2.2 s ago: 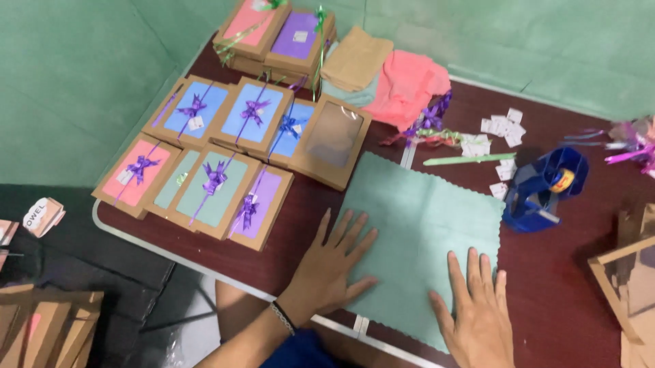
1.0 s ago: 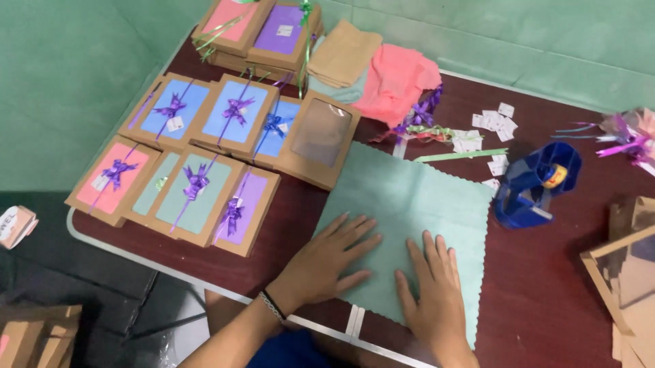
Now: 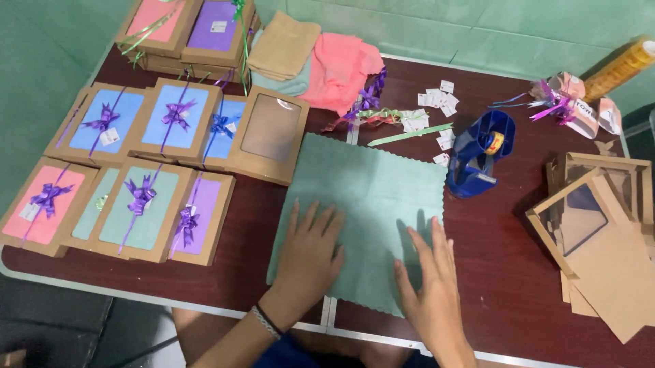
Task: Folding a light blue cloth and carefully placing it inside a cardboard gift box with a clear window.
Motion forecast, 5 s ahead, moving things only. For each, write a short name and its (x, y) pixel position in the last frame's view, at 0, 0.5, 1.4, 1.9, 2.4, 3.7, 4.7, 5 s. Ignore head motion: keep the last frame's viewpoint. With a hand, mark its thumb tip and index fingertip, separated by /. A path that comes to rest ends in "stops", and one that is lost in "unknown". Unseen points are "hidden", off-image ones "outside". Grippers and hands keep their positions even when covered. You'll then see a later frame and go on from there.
light blue-green cloth with scalloped edges: (360, 223) (355, 221) (357, 218) (358, 222) (362, 249) (366, 243) (363, 240) (369, 245)
left hand: (344, 245)/(342, 213) (332, 242)/(320, 201) (338, 232)/(314, 190) (335, 235)/(306, 192) (343, 268)/(303, 224) (364, 215)/(365, 179) (373, 197)/(389, 168) (367, 199)/(380, 171)
right hand: (397, 264)/(406, 230) (369, 260)/(382, 221) (379, 260)/(404, 217) (372, 259)/(405, 216) (390, 285)/(419, 238) (364, 202)/(376, 168) (329, 309)/(345, 261) (359, 329)/(357, 289)

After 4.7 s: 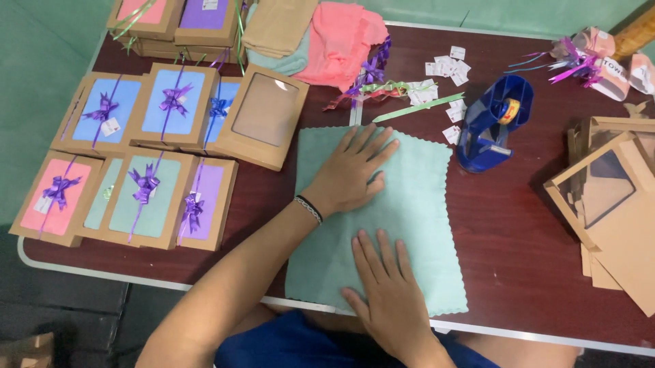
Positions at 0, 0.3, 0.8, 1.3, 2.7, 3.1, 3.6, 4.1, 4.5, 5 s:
light blue-green cloth with scalloped edges: (372, 218) (378, 223) (375, 225) (374, 224) (385, 222) (386, 221) (404, 214) (426, 224) stops
left hand: (382, 173)/(398, 143) (375, 175)/(387, 146) (350, 241)/(352, 201) (325, 242)/(310, 197) (323, 231)/(308, 211) (321, 236)/(312, 201) (374, 221)/(371, 200) (430, 179)/(430, 172) (451, 179)/(451, 175) (459, 181)/(471, 165)
right hand: (340, 288)/(354, 239) (370, 307)/(367, 267) (397, 282)/(416, 231) (432, 287)/(462, 242) unknown

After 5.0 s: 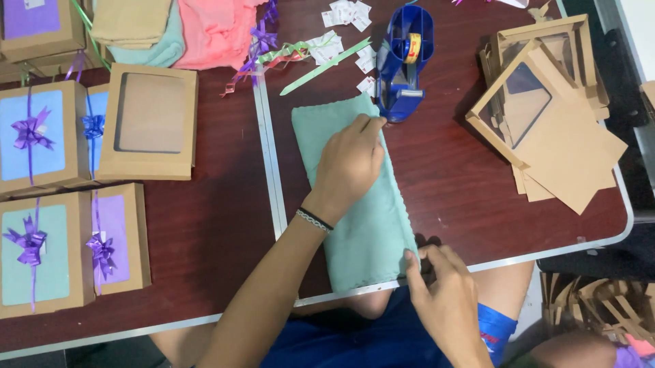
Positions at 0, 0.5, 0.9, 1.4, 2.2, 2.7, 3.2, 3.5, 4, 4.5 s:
light blue-green cloth with scalloped edges: (356, 192) (353, 193) (352, 191) (349, 191) (338, 199) (316, 240) (316, 240) (315, 239) (320, 241) (334, 243)
left hand: (375, 139)/(383, 119) (390, 188)/(382, 143) (363, 163)/(362, 127) (316, 182)/(299, 144) (286, 171)/(270, 169) (242, 235)/(219, 234) (252, 217)/(251, 215) (247, 229)/(245, 222) (254, 273)/(250, 247) (254, 222)/(257, 211)
right hand: (410, 255)/(417, 265) (406, 253)/(408, 233) (348, 245)/(360, 204) (390, 242)/(376, 199) (371, 205)/(393, 168) (335, 200)/(345, 185) (363, 229)/(367, 203) (380, 211)/(383, 179) (415, 243)/(417, 236) (420, 212)/(421, 205)

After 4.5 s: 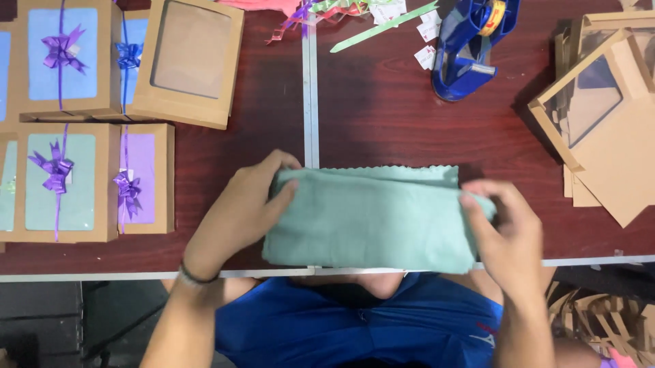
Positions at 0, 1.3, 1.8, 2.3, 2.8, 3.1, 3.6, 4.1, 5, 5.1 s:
light blue-green cloth with scalloped edges: (374, 220) (365, 210) (370, 208) (363, 171) (362, 172) (361, 171) (361, 172) (338, 176) (330, 178) (329, 179)
left hand: (295, 186)/(297, 175) (354, 228)/(335, 171) (359, 229)/(370, 170) (358, 196)/(362, 143) (374, 222)/(356, 142) (373, 212)/(355, 139) (374, 209)/(358, 142) (358, 193)/(369, 145) (353, 188)/(356, 134) (356, 188)/(366, 144)
right hand: (468, 201)/(470, 194) (394, 211)/(398, 172) (404, 204)/(397, 162) (406, 173)/(386, 127) (400, 182)/(395, 127) (444, 190)/(493, 168) (443, 193)/(456, 181) (358, 211)/(359, 183) (362, 221)/(353, 199) (361, 222)/(351, 200)

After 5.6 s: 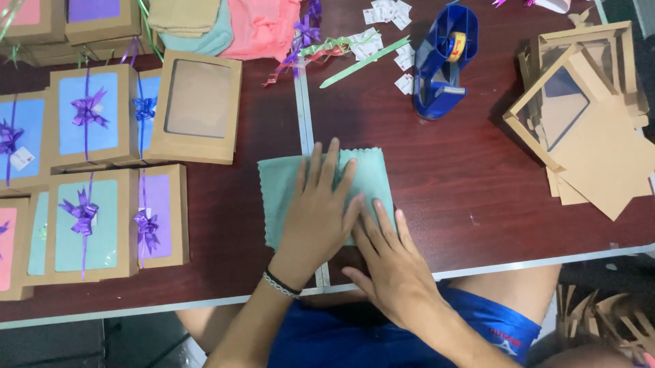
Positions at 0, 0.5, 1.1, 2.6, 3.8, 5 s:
light blue-green cloth with scalloped edges: (327, 199) (325, 201) (325, 198) (337, 198) (356, 198) (353, 201)
left hand: (363, 195)/(357, 160) (393, 205)/(387, 161) (371, 209)/(357, 167) (312, 226)/(300, 203) (377, 238)/(353, 189) (408, 281)/(368, 214)
right hand: (343, 270)/(351, 216) (329, 294)/(345, 237) (375, 232)/(378, 191) (342, 200)/(350, 157) (371, 200)/(367, 162) (339, 205)/(333, 163)

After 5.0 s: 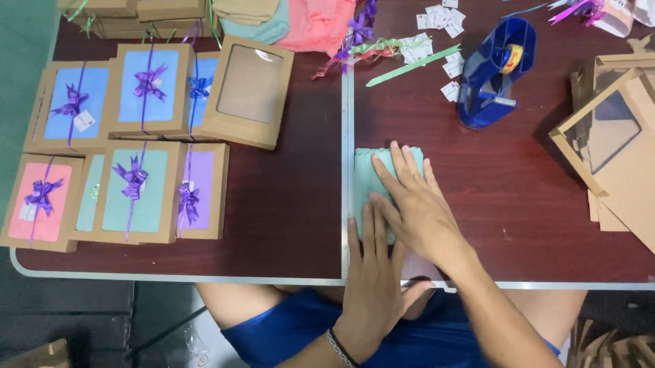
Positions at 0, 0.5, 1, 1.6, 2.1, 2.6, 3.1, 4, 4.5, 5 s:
light blue-green cloth with scalloped edges: (389, 195) (391, 195) (421, 233) (418, 208) (404, 204) (423, 200) (510, 184) (522, 189) (481, 266) (440, 243)
cardboard gift box with clear window: (248, 91) (248, 91) (248, 91) (248, 91) (256, 90) (329, 127) (362, 198) (401, 210) (399, 175) (419, 181)
left hand: (434, 281)/(404, 209) (437, 288)/(419, 225) (407, 262)/(395, 224) (352, 213)/(345, 180) (245, 133)/(237, 97) (300, 145)/(308, 117) (366, 207)/(398, 197) (371, 212)/(397, 213) (375, 204)/(405, 181) (397, 242)/(419, 194)
right hand: (374, 198)/(373, 156) (381, 191)/(418, 133) (423, 226)/(432, 188) (415, 216)/(410, 197) (393, 227)/(397, 195) (413, 225)/(416, 192) (460, 235)/(454, 216) (480, 207)/(496, 149) (466, 245)/(440, 213) (454, 219)/(439, 191)

